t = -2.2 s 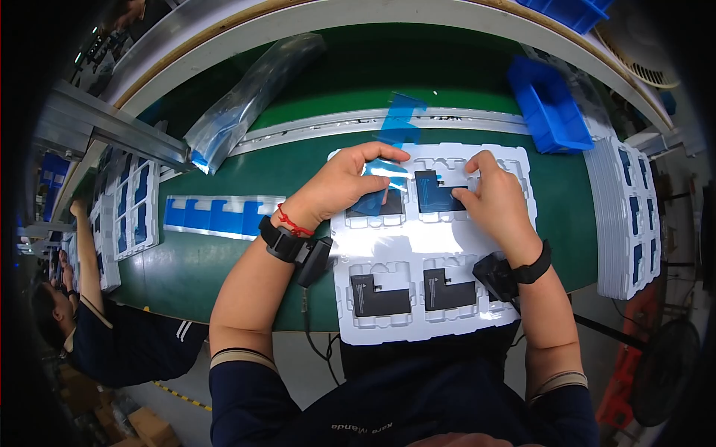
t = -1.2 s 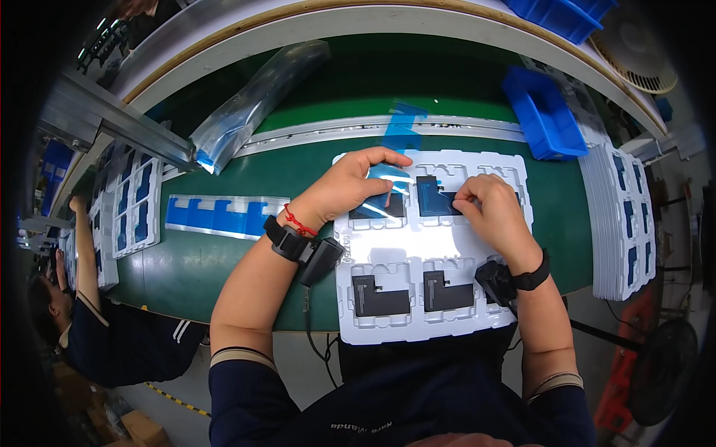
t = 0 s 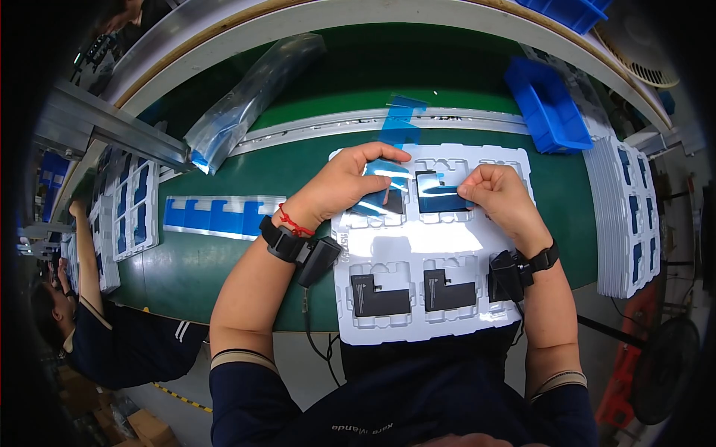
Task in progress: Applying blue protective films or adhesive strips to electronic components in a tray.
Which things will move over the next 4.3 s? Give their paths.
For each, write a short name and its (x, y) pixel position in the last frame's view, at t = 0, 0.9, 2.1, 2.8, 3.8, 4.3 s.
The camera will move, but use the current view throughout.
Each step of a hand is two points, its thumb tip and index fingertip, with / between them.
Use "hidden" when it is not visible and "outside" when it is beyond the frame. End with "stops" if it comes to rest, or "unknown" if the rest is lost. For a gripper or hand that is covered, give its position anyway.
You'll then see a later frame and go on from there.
clear backing strip with blue films: (386, 170) (386, 171) (418, 198) (407, 167) (276, 111) (286, 112)
blue protective film: hidden hidden (435, 194) (499, 178) (378, 195) (378, 196)
left hand: (393, 184)/(409, 162) (394, 185)/(409, 162) (431, 204)/(434, 195) (415, 180)/(415, 184) (289, 109)/(302, 99) (297, 112)/(311, 104)

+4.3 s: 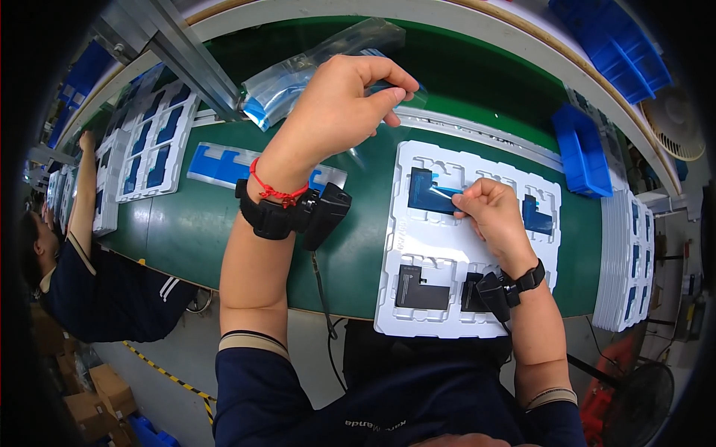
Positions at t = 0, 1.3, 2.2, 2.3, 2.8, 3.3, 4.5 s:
clear backing strip with blue films: (386, 89) (397, 91) (501, 243) (505, 252) (502, 275) (492, 279) (432, 240)
blue protective film: hidden hidden (511, 240) (518, 247) (517, 289) (587, 286) (524, 297)
blue protective film: hidden hidden hidden hidden (500, 258) (484, 265) (416, 236)
left hand: (400, 93)/(410, 90) (416, 110)/(423, 104) (489, 241)/(518, 230) (499, 253)/(528, 231) (496, 287)/(505, 280) (499, 298)/(485, 290) (424, 264)/(431, 254)
right hand: (456, 200)/(462, 203) (455, 204)/(464, 193) (508, 259)/(523, 232) (512, 265)/(525, 238) (516, 298)/(525, 281) (590, 290)/(596, 283) (544, 295)/(547, 298)

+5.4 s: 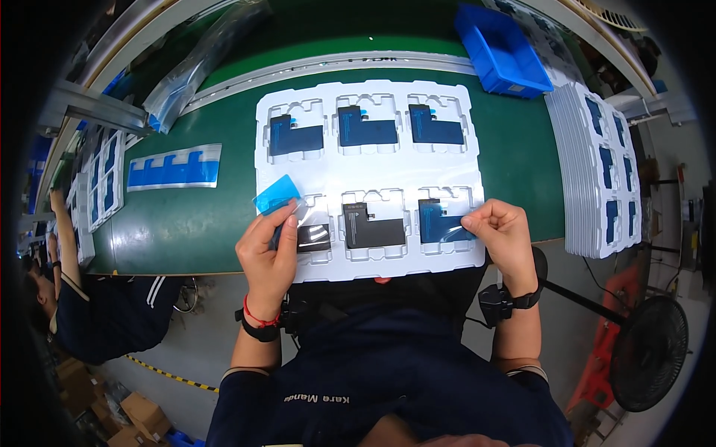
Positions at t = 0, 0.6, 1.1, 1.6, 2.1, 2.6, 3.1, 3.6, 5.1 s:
clear backing strip with blue films: (293, 203) (292, 203) (292, 201) (293, 201) (291, 203) (292, 203) (292, 205) (294, 205) (316, 232)
blue protective film: (275, 197) (274, 197) (274, 196) (275, 197) (276, 198) (275, 199) (275, 200) (275, 200) (345, 245)
left hand: (292, 218)/(292, 207) (291, 219)/(291, 208) (289, 219)/(291, 207) (291, 222)/(292, 209) (292, 222)/(292, 211) (291, 222)/(291, 211) (291, 222)/(291, 211) (291, 222)/(292, 210) (331, 262)/(339, 218)
right hand: (464, 221)/(468, 223) (462, 221)/(467, 226) (462, 229)/(469, 228) (460, 248)/(462, 245) (471, 225)/(473, 228) (467, 225)/(468, 229) (466, 225)/(467, 229) (463, 226)/(465, 229) (367, 259)/(367, 246)

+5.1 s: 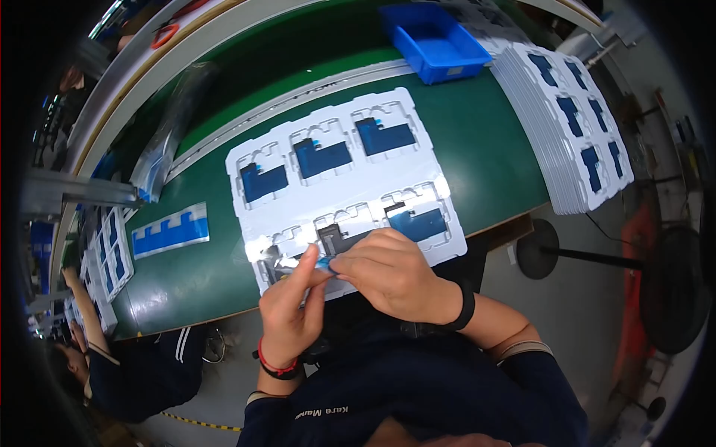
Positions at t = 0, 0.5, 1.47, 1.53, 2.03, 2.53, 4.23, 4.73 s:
clear backing strip with blue films: (296, 259) (260, 248) hidden hidden hidden hidden hidden hidden
blue protective film: (324, 265) (350, 224) (347, 245) stops
left hand: (319, 283)/(310, 242) (242, 270)/(232, 245) (324, 279)/(319, 251) (327, 278)/(315, 246) (331, 275)/(321, 241) (336, 277)/(325, 243) (198, 235)/(182, 227) (209, 221)/(183, 215)
right hand: (348, 273)/(342, 261) (392, 225)/(382, 221) (373, 243)/(380, 243) (381, 234)/(387, 235) (378, 235)/(386, 237) (379, 237)/(386, 240) (508, 261)/(507, 257) (489, 221)/(492, 231)

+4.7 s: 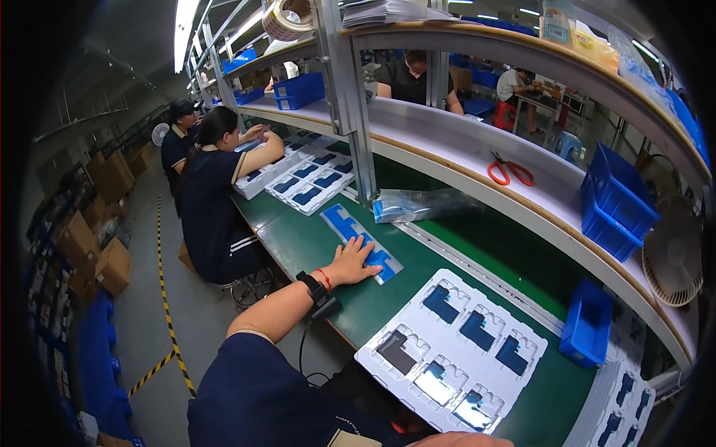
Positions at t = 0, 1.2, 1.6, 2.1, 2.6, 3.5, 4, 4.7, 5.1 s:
clear backing strip with blue films: (361, 242) (369, 195) (431, 230) (429, 285) (460, 273) (426, 256) (446, 275) (433, 237) (432, 241)
blue protective film: hidden hidden hidden (415, 283) (450, 274) (480, 289) (438, 271) (396, 317) (388, 320)
left hand: (380, 271)/(370, 244) (380, 196)/(374, 193) (444, 238)/(439, 235) (454, 303)/(449, 292) (457, 283)/(462, 262) (437, 273)/(430, 219) (443, 299)/(446, 294) (436, 254)/(446, 251) (438, 260)/(446, 259)
right hand: outside outside (529, 436)/(535, 427) (466, 310)/(466, 292) (505, 305)/(509, 298) (506, 315)/(522, 304) (452, 312)/(480, 279) (428, 367)/(431, 370) (419, 367)/(421, 370)

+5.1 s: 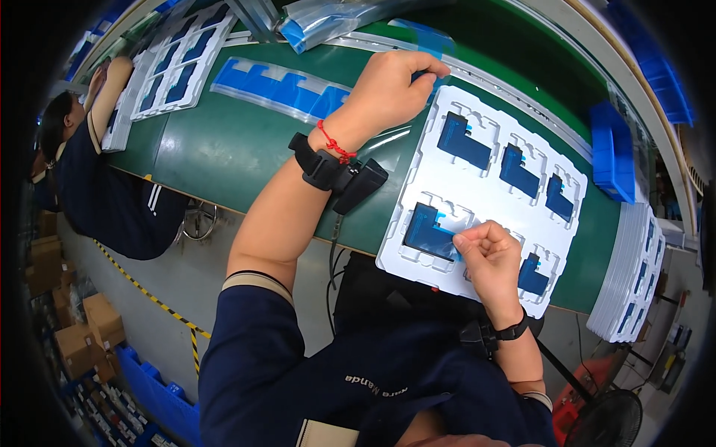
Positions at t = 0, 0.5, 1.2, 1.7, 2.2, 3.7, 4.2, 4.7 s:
white plastic six-pocket tray: (490, 201) (490, 201) (490, 201) (490, 201) (492, 202) (526, 207) (621, 281) (627, 270)
clear backing strip with blue films: (425, 50) (426, 52) (427, 53) (430, 55) (263, 52) (250, 87) (281, 82) (281, 82)
blue protective film: (432, 235) (433, 232) (434, 227) (439, 231) (477, 266) stops
left hand: (432, 77)/(443, 71) (434, 79)/(444, 74) (433, 83)/(443, 79) (431, 84)/(440, 79) (269, 47)/(245, 13) (308, 82)/(271, 63) (421, 92)/(412, 59) (572, 198)/(591, 176)

